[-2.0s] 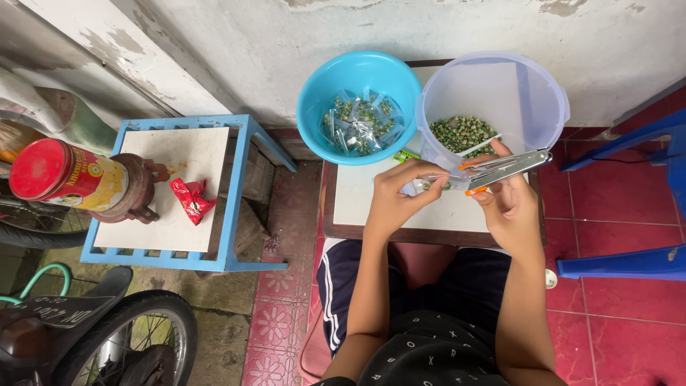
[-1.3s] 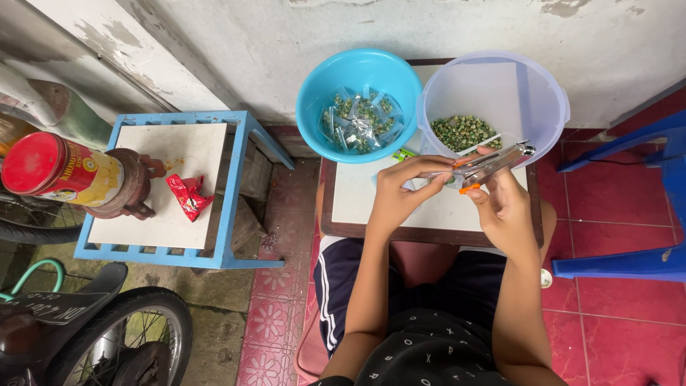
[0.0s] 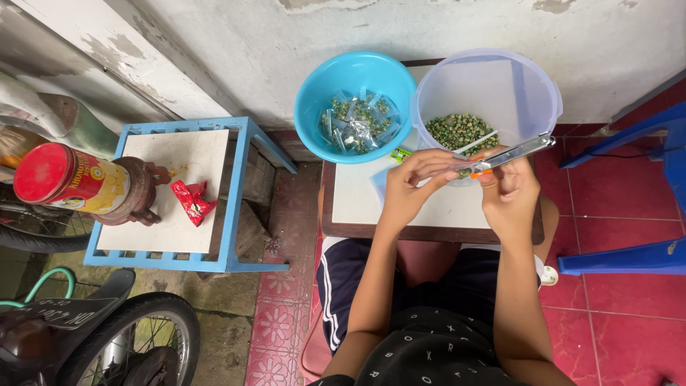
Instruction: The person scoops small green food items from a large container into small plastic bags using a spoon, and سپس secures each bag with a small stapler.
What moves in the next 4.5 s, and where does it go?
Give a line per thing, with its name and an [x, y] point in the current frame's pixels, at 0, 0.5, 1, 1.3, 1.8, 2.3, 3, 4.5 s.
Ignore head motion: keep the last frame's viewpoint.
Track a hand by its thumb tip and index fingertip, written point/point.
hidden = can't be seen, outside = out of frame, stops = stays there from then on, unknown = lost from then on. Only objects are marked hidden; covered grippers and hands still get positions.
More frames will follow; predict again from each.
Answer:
metal stapler with orange tips: [511, 155] [501, 150] [490, 160] [494, 161] [491, 160] [497, 160] [500, 159] [484, 207]
small clear plastic bag of green peas: [459, 172] [448, 170] [445, 174] [448, 174] [447, 174] [450, 175] [446, 178] [357, 126]
left hand: [456, 175]/[453, 154] [448, 160]/[446, 147] [451, 165]/[448, 152] [450, 165]/[451, 156] [450, 166]/[455, 158] [452, 166]/[457, 159] [479, 184]/[471, 149] [368, 132]/[364, 127]
right hand: [479, 169]/[484, 152] [468, 174]/[501, 127] [458, 182]/[482, 149] [461, 179]/[484, 147] [460, 179]/[482, 152] [461, 176]/[487, 150] [466, 175]/[495, 147] [489, 229]/[485, 202]

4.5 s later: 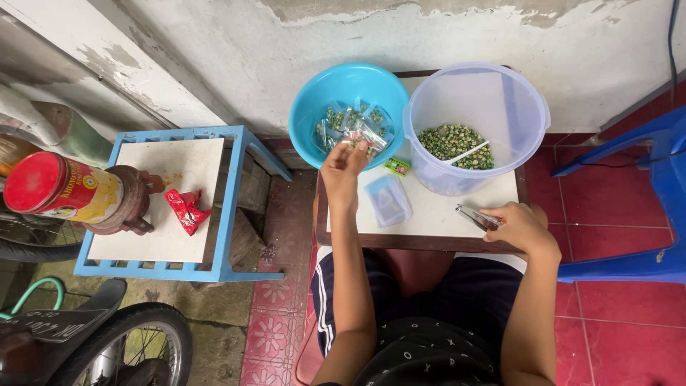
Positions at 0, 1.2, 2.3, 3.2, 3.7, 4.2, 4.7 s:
metal stapler with orange tips: [479, 219] [464, 211] stops
small clear plastic bag: hidden hidden [390, 196] [390, 196] [390, 198] [392, 199] [433, 164]
left hand: [364, 145]/[360, 141] [376, 155]/[378, 155] [396, 209]/[396, 207] [392, 209]/[390, 209] [388, 200]/[385, 201] [389, 199]/[389, 197] [426, 160]/[417, 141]
right hand: [485, 241]/[480, 213] [516, 209]/[495, 188] [510, 205]/[486, 195] [521, 205]/[506, 177] [537, 203]/[527, 166] [557, 188]/[547, 180] [455, 174]/[463, 160]

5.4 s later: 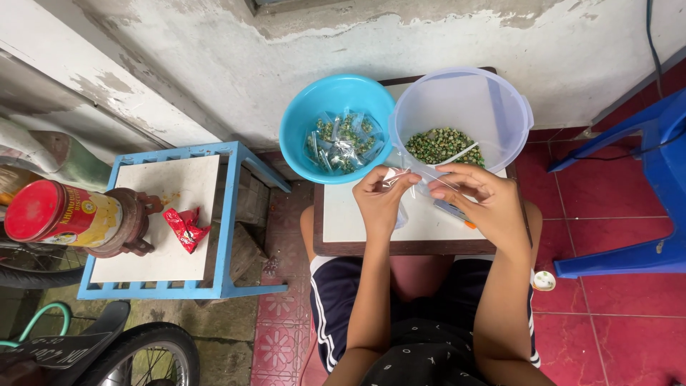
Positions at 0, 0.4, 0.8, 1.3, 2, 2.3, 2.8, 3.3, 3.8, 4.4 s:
small clear plastic bag: [413, 178] [409, 174] [406, 172] [424, 188] [421, 189] [422, 188] [428, 191] [423, 192] [427, 209] [404, 182]
left hand: [422, 175]/[405, 178] [401, 165]/[390, 181] [403, 165]/[396, 171] [414, 182]/[408, 173] [418, 192]/[419, 180] [414, 186]/[417, 181] [416, 184]/[418, 179] [413, 196]/[415, 184] [415, 209]/[421, 204] [386, 187]/[393, 174]
right hand: [433, 193]/[436, 170] [437, 190]/[440, 178] [434, 182]/[441, 179] [440, 190]/[431, 181] [437, 189]/[432, 186] [437, 192]/[433, 193] [425, 207]/[428, 184] [437, 194]/[429, 187] [446, 221]/[432, 203] [470, 140]/[459, 130]

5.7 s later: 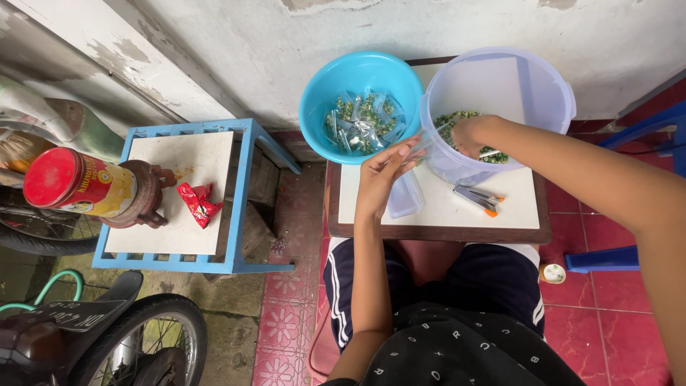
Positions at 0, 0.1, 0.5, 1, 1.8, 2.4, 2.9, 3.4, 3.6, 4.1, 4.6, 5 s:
small clear plastic bag: [428, 143] [425, 142] [423, 146] [420, 148] [420, 147] [414, 147] [417, 140] [426, 137] [429, 140] [420, 139] [423, 146] [425, 147]
white plastic spoon: [482, 154] [483, 156] [473, 134] [458, 115] [470, 102] [470, 104] [482, 95] [504, 99] [499, 108] [467, 121] [467, 95] [461, 108]
left hand: [408, 148]/[416, 142] [406, 146]/[414, 142] [404, 149]/[412, 143] [401, 152]/[408, 146] [403, 151]/[412, 146] [393, 150]/[400, 142] [395, 149]/[401, 141] [405, 148]/[410, 140] [414, 147]/[417, 137] [416, 153]/[412, 133] [416, 150]/[423, 137] [426, 156]/[425, 131]
right hand: [460, 151]/[460, 146] [461, 151]/[463, 145] [476, 128]/[481, 122] [471, 109]/[472, 118] [472, 106]/[475, 104] [473, 106]/[473, 108] [484, 98]/[485, 95] [513, 102]/[508, 96] [506, 110]/[501, 106] [478, 128]/[486, 119] [466, 87]/[470, 82] [460, 102]/[461, 92]

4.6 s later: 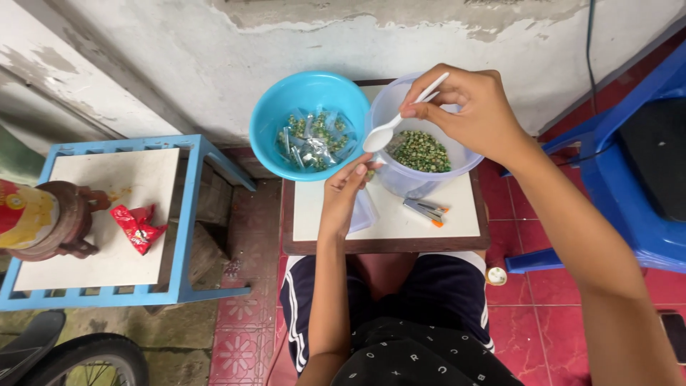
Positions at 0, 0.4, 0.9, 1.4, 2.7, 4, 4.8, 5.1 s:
small clear plastic bag: [371, 163] [372, 164] [375, 167] [375, 164] [356, 159] [356, 164] [358, 162] [362, 162]
white plastic spoon: [403, 116] [399, 128] [391, 141] [394, 137] [453, 53] [400, 136] [414, 129] [418, 129]
left hand: [365, 167]/[371, 154] [373, 172]/[372, 149] [374, 168]/[375, 147] [367, 166]/[371, 148] [348, 166]/[356, 148] [343, 160]/[350, 146] [345, 161]/[351, 147] [350, 163]/[355, 148]
right hand: [403, 109]/[406, 104] [399, 122]/[399, 113] [391, 137]/[392, 132] [392, 134]/[393, 128] [467, 28]/[474, 34] [396, 145]/[398, 135] [416, 122]/[424, 103] [424, 121]/[429, 106]

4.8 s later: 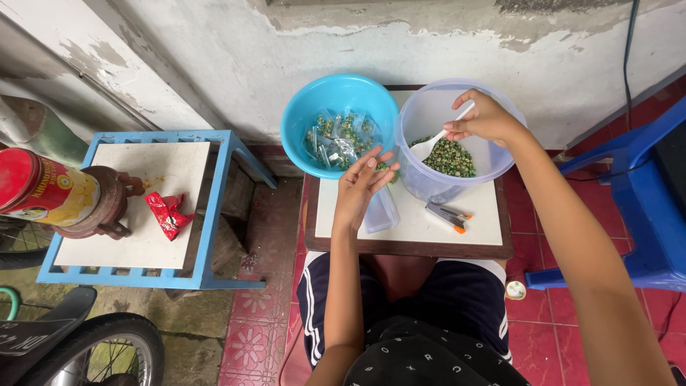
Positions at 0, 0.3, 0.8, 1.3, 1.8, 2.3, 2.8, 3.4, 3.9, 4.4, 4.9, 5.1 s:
white plastic spoon: [442, 134] [446, 134] [472, 112] [468, 104] [456, 113] [444, 109] [430, 118] [431, 113] [434, 109] [447, 99] [444, 124] [429, 145]
left hand: [374, 160]/[380, 147] [379, 162]/[384, 149] [387, 164]/[395, 156] [400, 176]/[400, 158] [403, 179]/[400, 157] [403, 177]/[394, 149] [397, 174]/[390, 151] [398, 175]/[391, 152] [399, 177]/[392, 154] [396, 177]/[390, 154] [387, 171]/[381, 151] [386, 171]/[382, 151]
right hand: [444, 127]/[454, 109] [453, 126]/[458, 112] [483, 103]/[489, 90] [481, 94]/[490, 77] [462, 106]/[470, 90] [444, 113]/[472, 70] [440, 109]/[448, 98] [444, 104]/[449, 95] [449, 97]/[459, 91] [473, 83]/[480, 76] [455, 112]/[446, 109] [432, 136]/[426, 136]

